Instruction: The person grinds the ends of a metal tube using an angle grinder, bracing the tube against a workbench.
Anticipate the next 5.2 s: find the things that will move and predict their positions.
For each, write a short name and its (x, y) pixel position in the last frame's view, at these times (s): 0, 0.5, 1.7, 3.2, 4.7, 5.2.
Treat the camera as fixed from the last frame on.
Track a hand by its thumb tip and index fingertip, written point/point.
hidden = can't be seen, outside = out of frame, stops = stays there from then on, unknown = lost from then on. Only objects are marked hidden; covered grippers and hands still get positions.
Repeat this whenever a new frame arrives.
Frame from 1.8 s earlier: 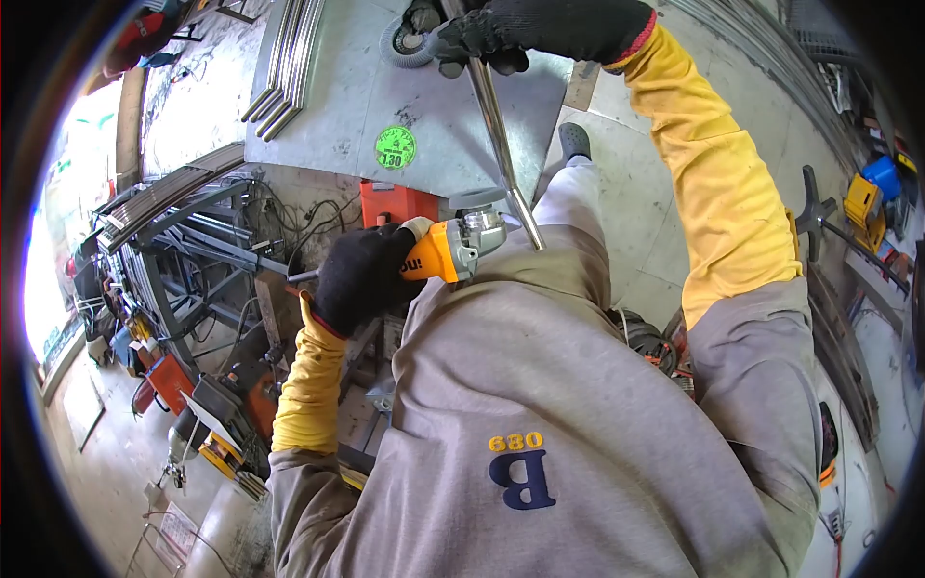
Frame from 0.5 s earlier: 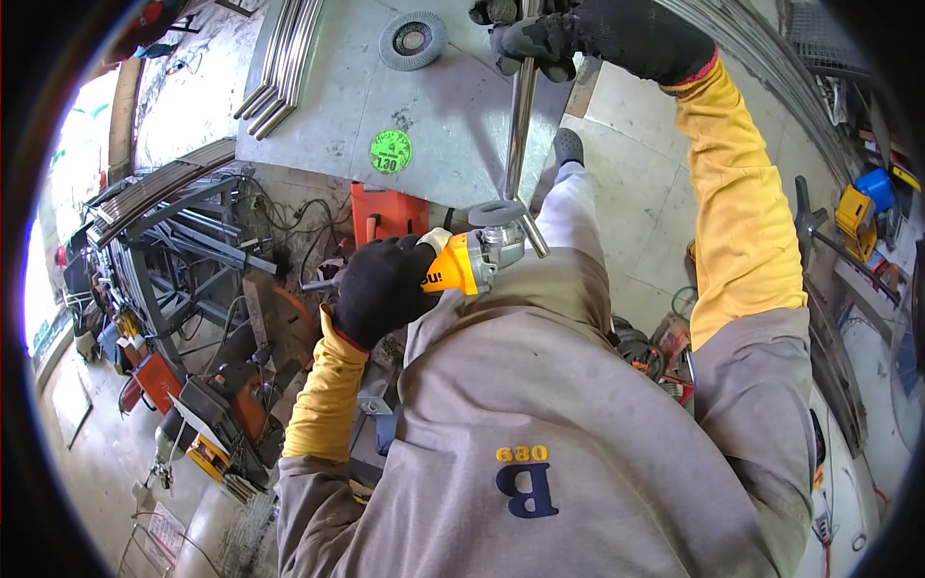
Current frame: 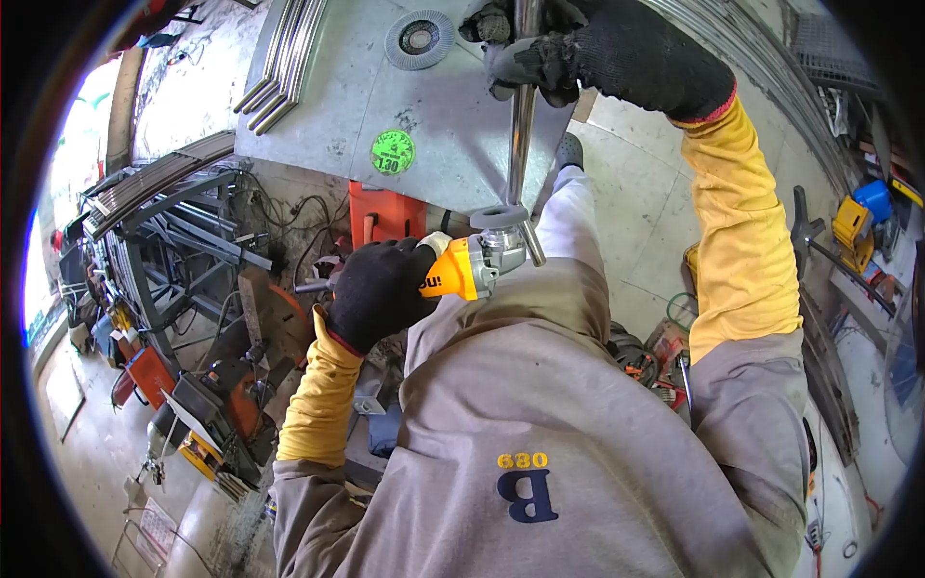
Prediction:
yellow angle grinder: (462, 267) (461, 267) (467, 261) (462, 264) (442, 260) (449, 258)
bent steel tube: (522, 123) (498, 123) (475, 130) (504, 119) (519, 126) (504, 118)
right hand: (488, 71)/(479, 41) (441, 84)/(451, 63) (395, 65)/(395, 48) (452, 65)/(440, 44) (497, 15)/(479, 7) (450, 34)/(446, 20)

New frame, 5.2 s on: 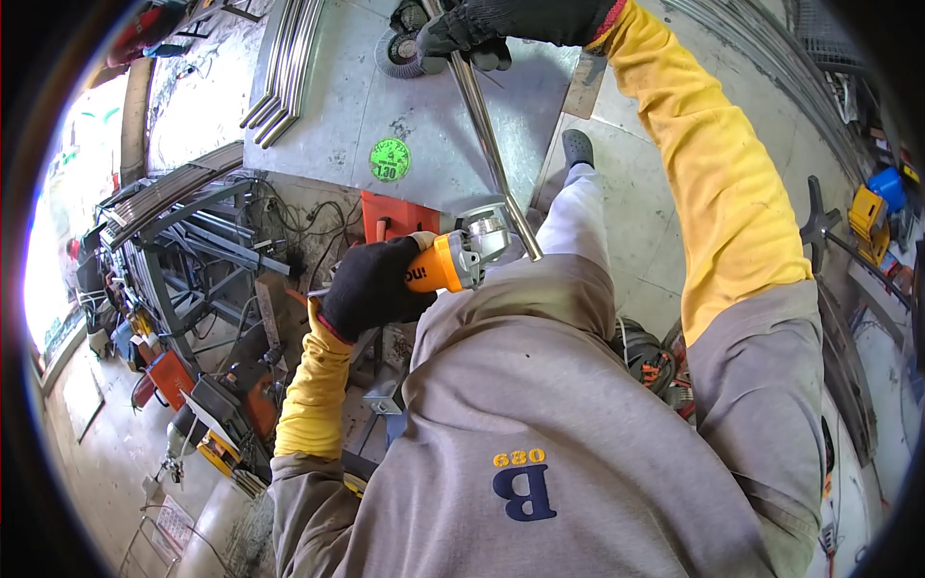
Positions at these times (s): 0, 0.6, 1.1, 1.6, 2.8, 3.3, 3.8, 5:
yellow angle grinder: (447, 260) (451, 260) (488, 252) (460, 250) (353, 302) (364, 299) (377, 297) (393, 298)
bent steel tube: (480, 121) (455, 123) (448, 123) (480, 119) (553, 171) (552, 196) (523, 211) (486, 203)
left hand: (434, 294)/(431, 243) (438, 301)/(428, 241) (449, 289)/(456, 238) (450, 288)/(445, 238) (382, 324)/(361, 298) (390, 323)/(371, 293) (397, 323)/(378, 289) (411, 320)/(383, 286)
right hand: (417, 46)/(416, 32) (383, 79)/(384, 54) (382, 79)/(381, 54) (438, 52)/(434, 44) (673, 144)/(662, 152) (704, 199)/(656, 197) (613, 251)/(610, 259) (544, 250)/(553, 218)

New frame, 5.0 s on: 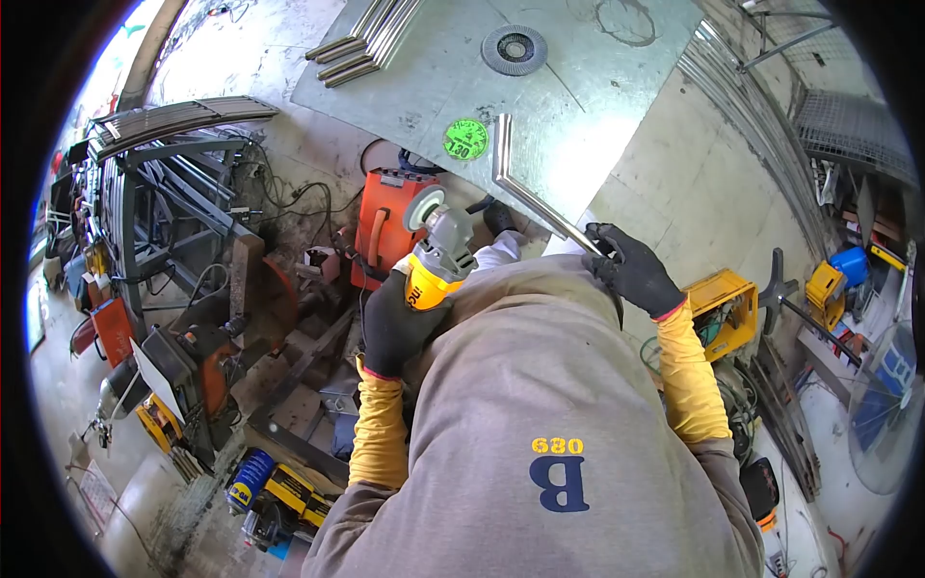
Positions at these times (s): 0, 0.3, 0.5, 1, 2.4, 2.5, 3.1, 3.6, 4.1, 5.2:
yellow angle grinder: (434, 273) (448, 268) (459, 265) (475, 260) (478, 255) (481, 255) (479, 257) (478, 258) (479, 257) (447, 268)
left hand: (448, 299)/(424, 259) (461, 293)/(430, 254) (467, 289)/(441, 251) (475, 284)/(453, 246) (472, 281)/(455, 246) (472, 281)/(456, 248) (471, 288)/(453, 248) (471, 287)/(452, 245) (468, 282)/(454, 248) (458, 288)/(429, 257)
right hand: (586, 258)/(592, 234) (577, 246)/(577, 231) (576, 245)/(581, 228) (578, 243)/(582, 226) (584, 241)/(587, 223) (584, 242)/(586, 225) (583, 241)/(583, 223) (582, 241)/(581, 222) (582, 241)/(581, 222) (577, 235)/(581, 220)

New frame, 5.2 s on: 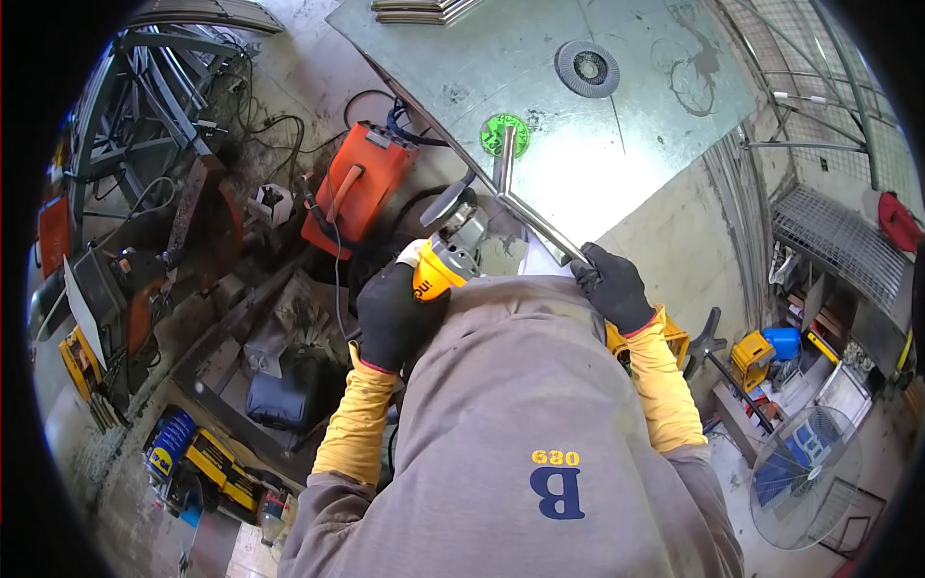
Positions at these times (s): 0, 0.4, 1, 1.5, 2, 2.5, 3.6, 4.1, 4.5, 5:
yellow angle grinder: (441, 262) (457, 271) (465, 266) (486, 259) (505, 251) (485, 263) (475, 267) (499, 253) (484, 265) (469, 268)
left hand: (447, 286)/(425, 245) (450, 294)/(438, 254) (455, 294)/(446, 249) (480, 292)/(461, 245) (493, 277)/(479, 241) (474, 295)/(459, 258) (462, 294)/(451, 250) (486, 280)/(474, 237) (476, 295)/(461, 252) (460, 300)/(443, 257)

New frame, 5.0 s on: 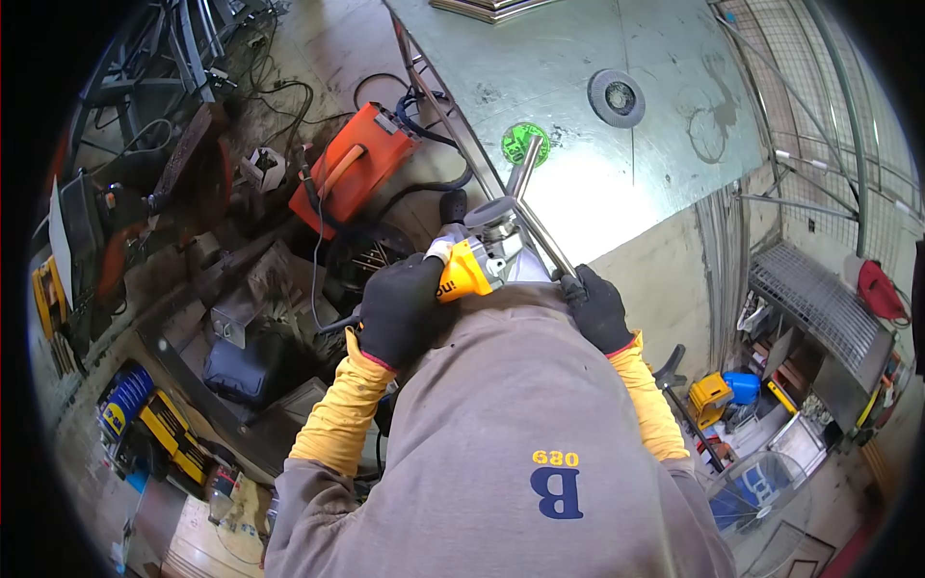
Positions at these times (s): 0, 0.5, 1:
yellow angle grinder: (467, 267) (489, 268) (481, 269)
left hand: (452, 298)/(442, 252) (469, 292)/(463, 252) (460, 295)/(456, 253)

